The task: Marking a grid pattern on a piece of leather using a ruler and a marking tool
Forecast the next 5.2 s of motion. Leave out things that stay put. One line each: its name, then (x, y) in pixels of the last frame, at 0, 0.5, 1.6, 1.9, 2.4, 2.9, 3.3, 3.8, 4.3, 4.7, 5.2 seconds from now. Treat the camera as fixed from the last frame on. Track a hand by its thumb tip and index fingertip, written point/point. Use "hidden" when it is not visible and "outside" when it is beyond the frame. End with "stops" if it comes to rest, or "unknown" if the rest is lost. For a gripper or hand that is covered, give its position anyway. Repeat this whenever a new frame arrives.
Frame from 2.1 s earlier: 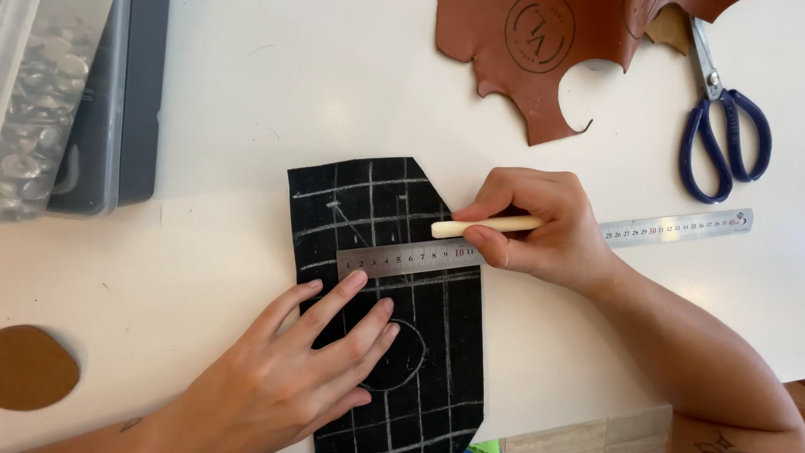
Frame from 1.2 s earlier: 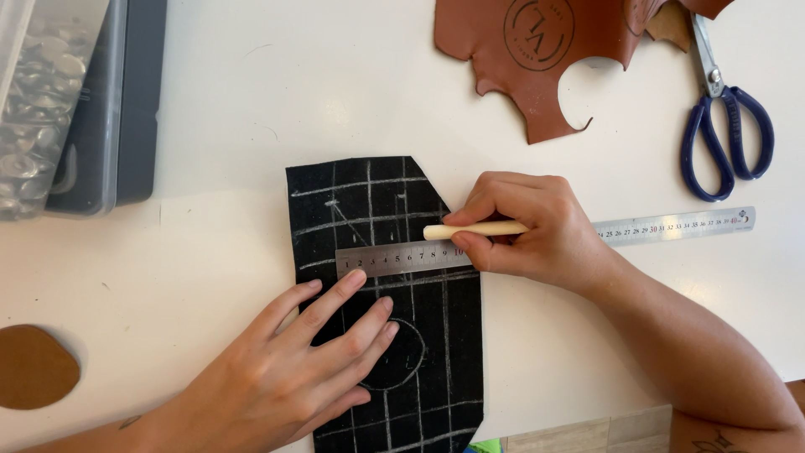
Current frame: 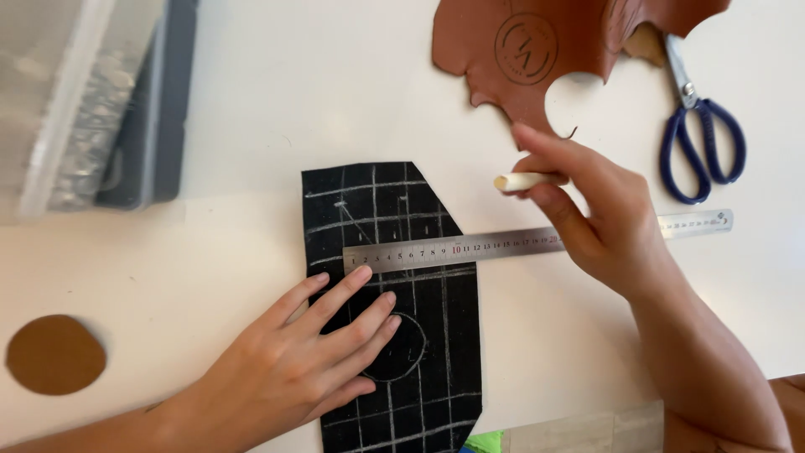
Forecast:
black leather piece with chalk grid: (402, 331) (398, 327) (379, 151) (385, 144) (400, 150) stops
steel ruler: (551, 240) (558, 246) (538, 249) (525, 239) (511, 239) (524, 254) (528, 257) stops
cream marking pen: (531, 181) (529, 230) (508, 252) (499, 241) (504, 261) (529, 277) stops
left hand: (373, 380)/(391, 322) (375, 434)/(381, 362) (388, 410)/(403, 357) (359, 334)/(377, 286) (370, 337)/(381, 281) (394, 342)/(405, 313) (424, 389)/(409, 316) (424, 410)/(411, 310) (428, 397)/(416, 317) (429, 392)/(414, 316) (428, 387)/(413, 316)
right hand: (535, 185)/(529, 133) (508, 256)/(523, 241) (482, 243)/(476, 244) (496, 223)/(468, 229) (471, 258)/(464, 237) (492, 272)/(493, 248) (492, 274)/(495, 248) (492, 277)/(498, 252) stops

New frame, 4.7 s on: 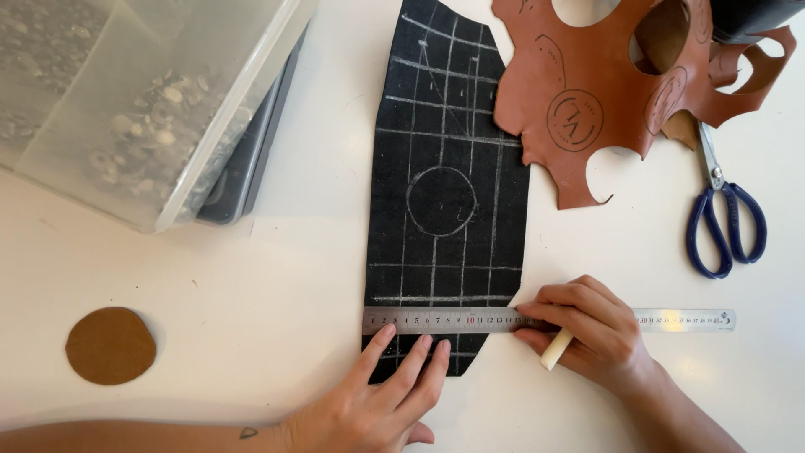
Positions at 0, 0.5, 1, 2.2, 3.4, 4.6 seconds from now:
cream marking pen: (560, 344) (558, 339) (556, 335) (425, 298) (459, 294) (462, 306)
right hand: (518, 329)/(523, 308) (518, 329)/(526, 308) (516, 329)/(529, 309) (401, 304)/(399, 295) (442, 303)/(435, 290) (434, 311)/(438, 296)

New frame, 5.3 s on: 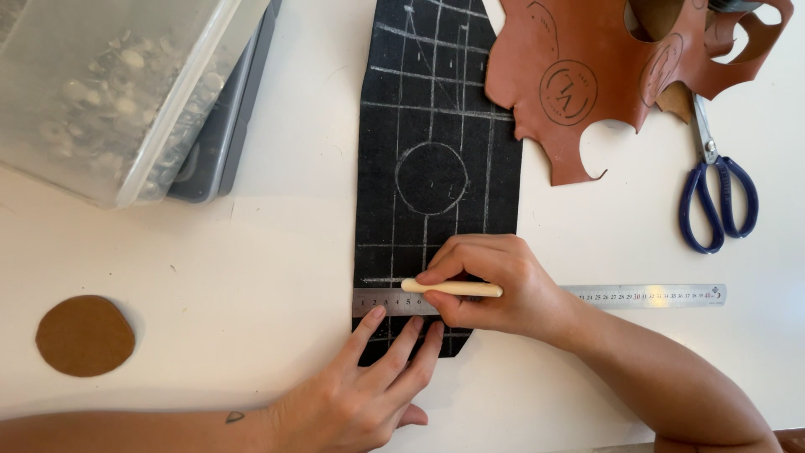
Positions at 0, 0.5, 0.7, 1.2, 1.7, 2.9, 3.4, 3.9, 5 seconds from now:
cream marking pen: (452, 288) (450, 287) (470, 269) (496, 277) (494, 281) (487, 279) (533, 281) (521, 284) (523, 285)
right hand: (425, 294)/(429, 281) (423, 291)/(430, 279) (447, 275)/(444, 261) (472, 284)/(470, 271) (466, 284)/(470, 272) (461, 284)/(463, 269) (507, 286)/(505, 274) (495, 290)/(497, 275) (497, 291)/(499, 278)

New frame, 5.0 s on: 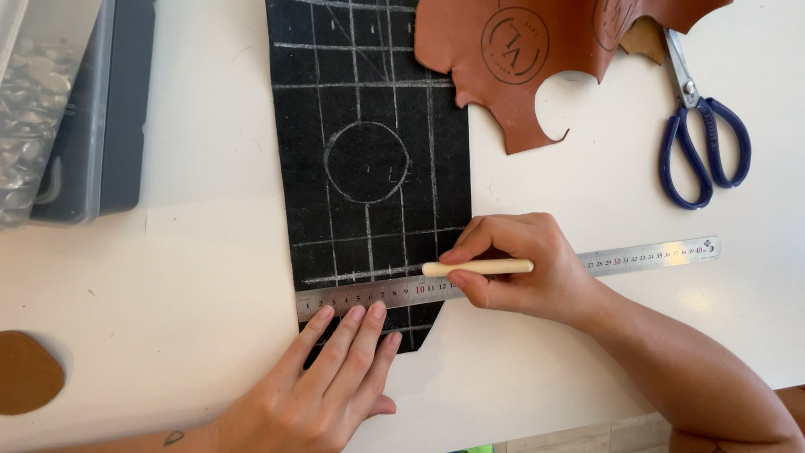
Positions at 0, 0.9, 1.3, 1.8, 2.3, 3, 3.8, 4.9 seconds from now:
black leather piece with chalk grid: (376, 159) (376, 159) (376, 159) (370, 159) (391, 273) (413, 322) (409, 312) (409, 312)
steel ruler: (521, 276) (520, 275) (523, 275) (512, 270) (652, 344) (457, 394) (447, 364) (447, 365)
cream marking pen: (478, 267) (472, 264) (556, 233) (624, 221) outside (570, 359) (627, 358) (629, 366)
left hand: (410, 412)/(394, 333) (408, 409)/(391, 333) (400, 406)/(389, 337) (281, 216)/(317, 159) (383, 417)/(370, 337) (319, 418)/(301, 399) (267, 395)/(258, 374) (265, 390)/(251, 377)
right hand: (450, 277)/(453, 262) (447, 273)/(447, 258) (534, 243)/(494, 184) (579, 296)/(581, 255) (739, 406)/(732, 377) (512, 382)/(514, 363) (551, 353)/(560, 347) (552, 358)/(558, 360)

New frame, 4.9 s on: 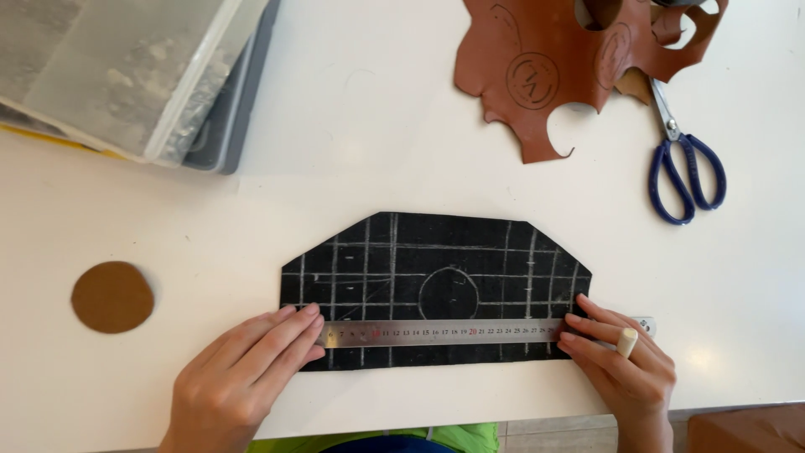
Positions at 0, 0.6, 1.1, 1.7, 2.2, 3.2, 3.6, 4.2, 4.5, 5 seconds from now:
cream marking pen: (625, 345) (629, 340) (649, 338) (628, 375) (542, 337) (589, 334) (625, 338) (563, 343) (583, 340) (667, 362)
left hand: (324, 335)/(317, 318) (385, 401)/(379, 360) (385, 412)/(379, 355) (480, 438)/(474, 372) (497, 420)/(503, 363) (485, 425)/(505, 362) (486, 430)/(505, 362) (489, 427)/(506, 362) (487, 427)/(506, 364) (495, 441)/(501, 369)
right hand: (559, 341)/(564, 340) (558, 343)/(569, 333) (579, 340)/(596, 332) (640, 370)/(615, 348) (536, 332)/(540, 330) (581, 327)/(587, 330) (617, 332)/(621, 334) (556, 336)/(562, 336) (577, 336)/(584, 333) (660, 352)/(672, 352)

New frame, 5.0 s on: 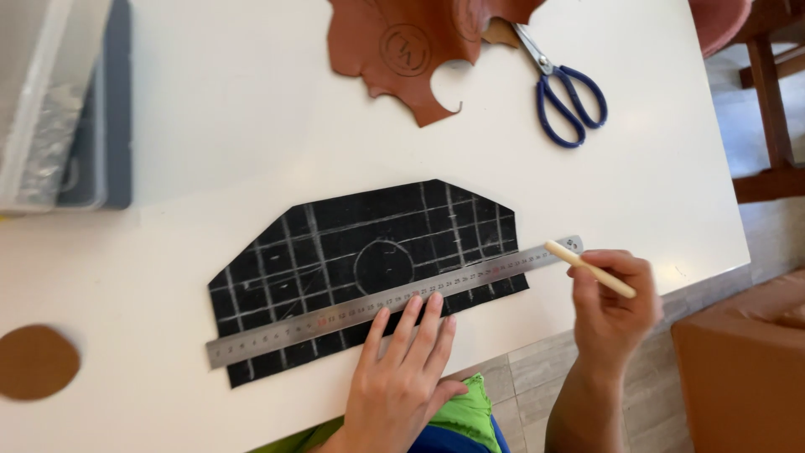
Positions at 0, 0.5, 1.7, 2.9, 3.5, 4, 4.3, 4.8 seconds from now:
steel ruler: (414, 294) (406, 297) (403, 296) (421, 287) (411, 253) stops
cream marking pen: (590, 268) (364, 279) (244, 316) (519, 257) (513, 249) stops
left hand: (468, 388)/(453, 320) (365, 389)/(333, 344) (361, 413)/(322, 347) (269, 331)/(257, 310) (248, 309)/(251, 280) (266, 319)/(250, 280) (257, 312)/(243, 279) (243, 344)/(247, 287)
right hand: (583, 262)/(592, 258) (369, 285)/(361, 272) (251, 312)/(246, 303) (497, 279)/(500, 238) (488, 240)/(489, 218) stops

